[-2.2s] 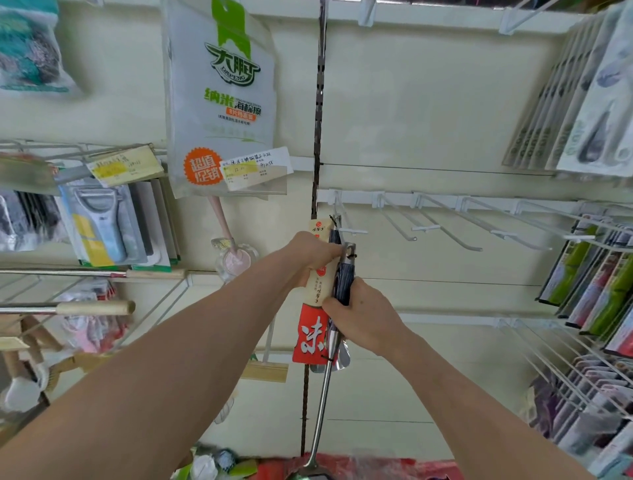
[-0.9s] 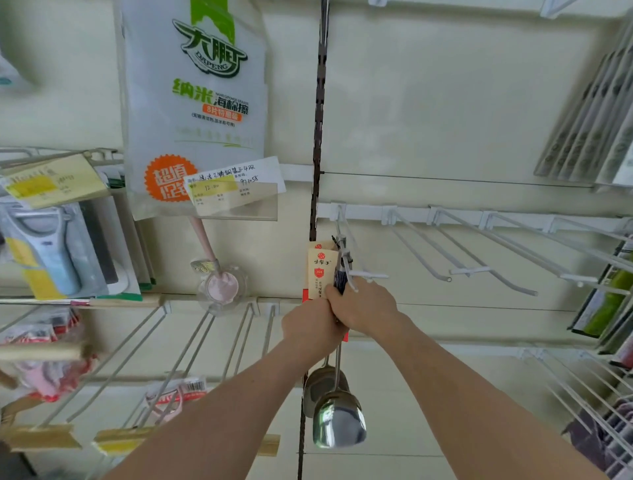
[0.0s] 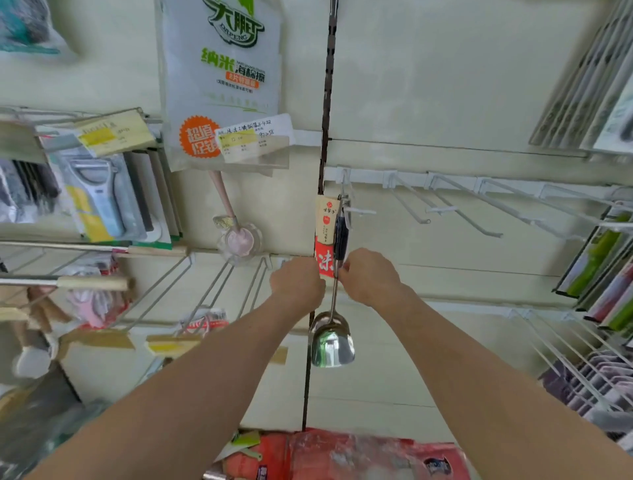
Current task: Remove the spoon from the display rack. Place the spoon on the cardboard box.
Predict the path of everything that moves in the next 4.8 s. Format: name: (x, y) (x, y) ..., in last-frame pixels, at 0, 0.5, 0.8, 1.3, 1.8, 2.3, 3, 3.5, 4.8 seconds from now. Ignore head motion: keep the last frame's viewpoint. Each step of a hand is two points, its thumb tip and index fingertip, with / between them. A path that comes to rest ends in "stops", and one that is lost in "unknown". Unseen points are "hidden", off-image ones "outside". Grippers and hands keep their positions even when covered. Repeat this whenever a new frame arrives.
left hand: (317, 273)/(311, 273) (241, 349)/(234, 343) (121, 435)/(106, 438) outside outside outside outside outside outside
right hand: (343, 269)/(348, 277) (278, 354)/(279, 360) (159, 430)/(167, 413) outside outside outside outside outside outside

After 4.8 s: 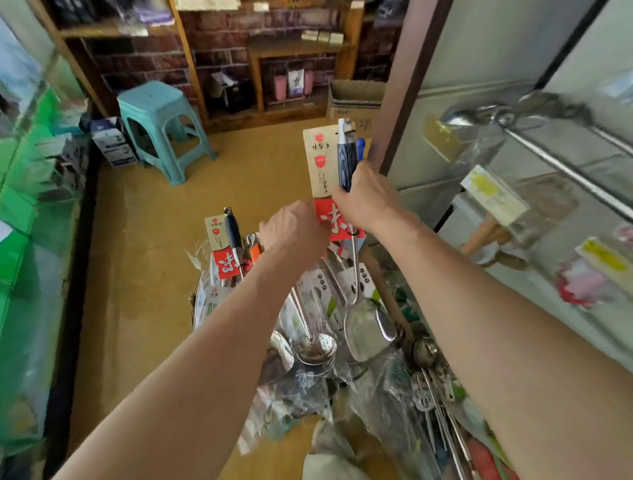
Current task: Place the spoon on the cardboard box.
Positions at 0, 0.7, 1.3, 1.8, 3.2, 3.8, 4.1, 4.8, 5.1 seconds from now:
steel spatula with black handle and red tag: (355, 252) (465, 398) outside hidden hidden hidden hidden hidden hidden
left hand: (325, 216)/(314, 218) (493, 324)/(459, 306) outside unknown
right hand: (336, 179)/(352, 175) (497, 235)/(537, 230) unknown

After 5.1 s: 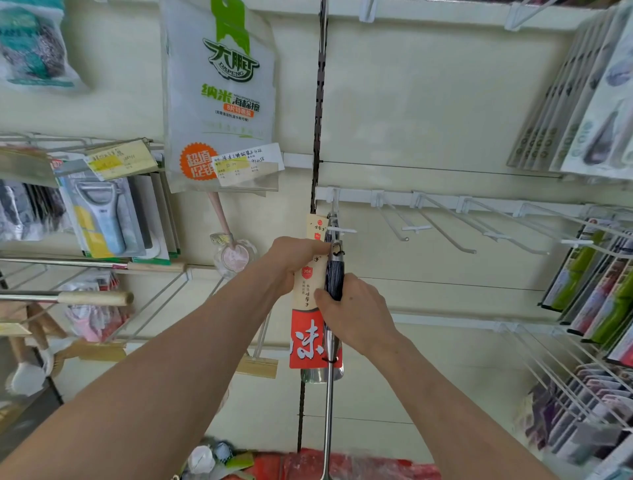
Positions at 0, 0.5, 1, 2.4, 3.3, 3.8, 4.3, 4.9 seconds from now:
steel spatula with black handle and red tag: (330, 374) (339, 359) (321, 332) (327, 311) stops
left hand: (334, 253)/(327, 255) (321, 257)/(317, 265) (328, 289)/(318, 291) (311, 289)/(305, 283) outside outside unknown
right hand: (318, 283)/(333, 294) (322, 280)/(338, 284) (314, 261)/(334, 276) (335, 283)/(342, 291) (40, 402)/(58, 396) outside outside outside

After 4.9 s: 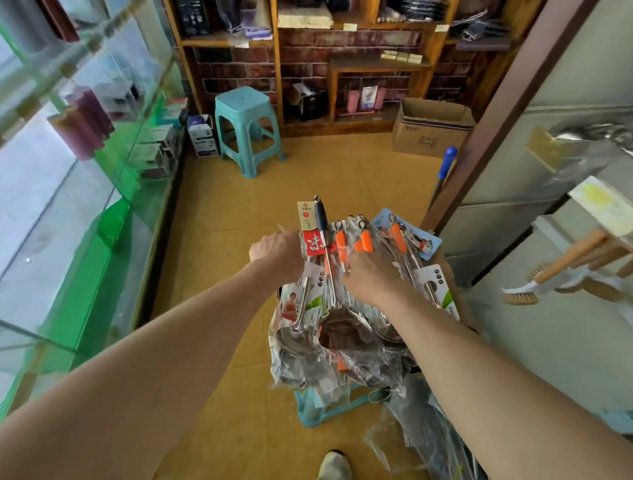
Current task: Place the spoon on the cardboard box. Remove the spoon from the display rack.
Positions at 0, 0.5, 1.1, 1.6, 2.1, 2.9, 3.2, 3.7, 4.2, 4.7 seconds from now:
steel spatula with dark handle and red tag: (330, 279) (331, 273) (330, 273) (355, 234) (516, 262) hidden hidden hidden hidden hidden
left hand: (290, 253)/(290, 254) (303, 270)/(301, 270) (302, 273)/(301, 273) (342, 271)/(337, 269) (496, 317)/(473, 306) outside unknown
right hand: (353, 270)/(351, 275) (333, 264)/(332, 267) (335, 266)/(332, 263) (350, 233)/(354, 235) (509, 252)/(520, 260) unknown

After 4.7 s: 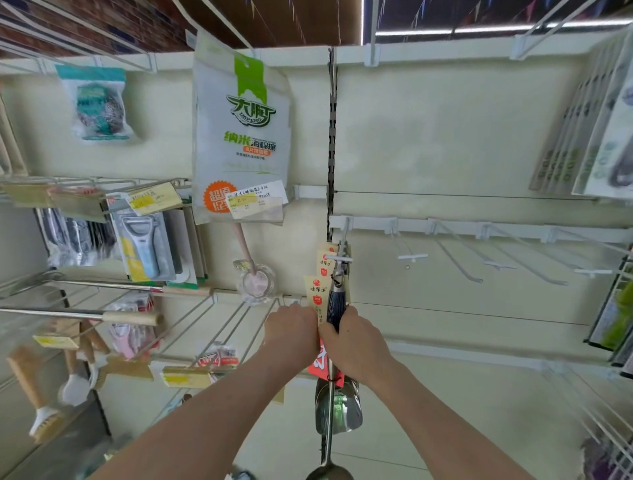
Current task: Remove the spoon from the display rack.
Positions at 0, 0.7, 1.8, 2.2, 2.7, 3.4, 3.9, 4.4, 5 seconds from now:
steel spatula with dark handle and red tag: (331, 386) (332, 416) (328, 395) (331, 365) (332, 346) (331, 365) (338, 363) (331, 348) (331, 362)
left hand: (307, 324)/(307, 320) (335, 287)/(347, 298) (324, 291)/(316, 302) (310, 300)/(304, 301) (320, 300)/(313, 302) (326, 278)/(318, 284) (332, 289)/(325, 290) (320, 300)/(313, 299) (293, 325)/(294, 328)
right hand: (325, 318)/(336, 326) (320, 342)/(325, 350) (330, 322)/(338, 329) (326, 301)/(340, 314) (329, 294)/(340, 309) (323, 295)/(337, 315) (331, 298)/(340, 313) (326, 291)/(336, 302) (334, 314)/(338, 315)

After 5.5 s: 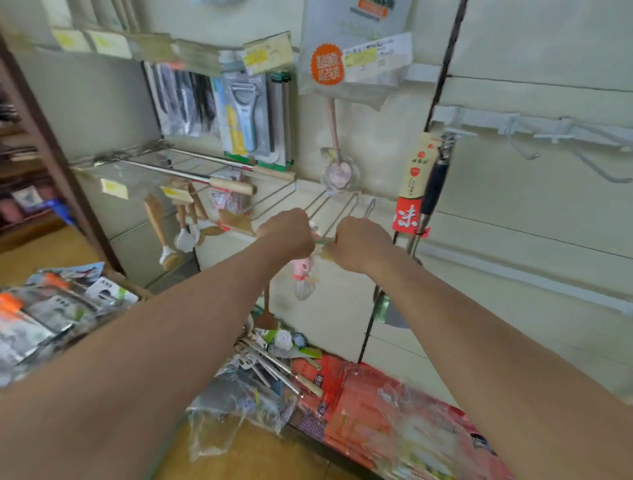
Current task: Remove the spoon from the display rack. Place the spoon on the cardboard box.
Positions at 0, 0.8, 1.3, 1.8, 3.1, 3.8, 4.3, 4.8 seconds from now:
steel ladle with orange handle: hidden (14, 316) (14, 316) (14, 316) (31, 313) outside outside outside
left hand: (301, 238)/(300, 235) (18, 291)/(24, 290) outside outside outside outside outside outside
right hand: (334, 243)/(339, 240) (86, 276)/(95, 283) outside outside outside/(12, 299) outside outside outside

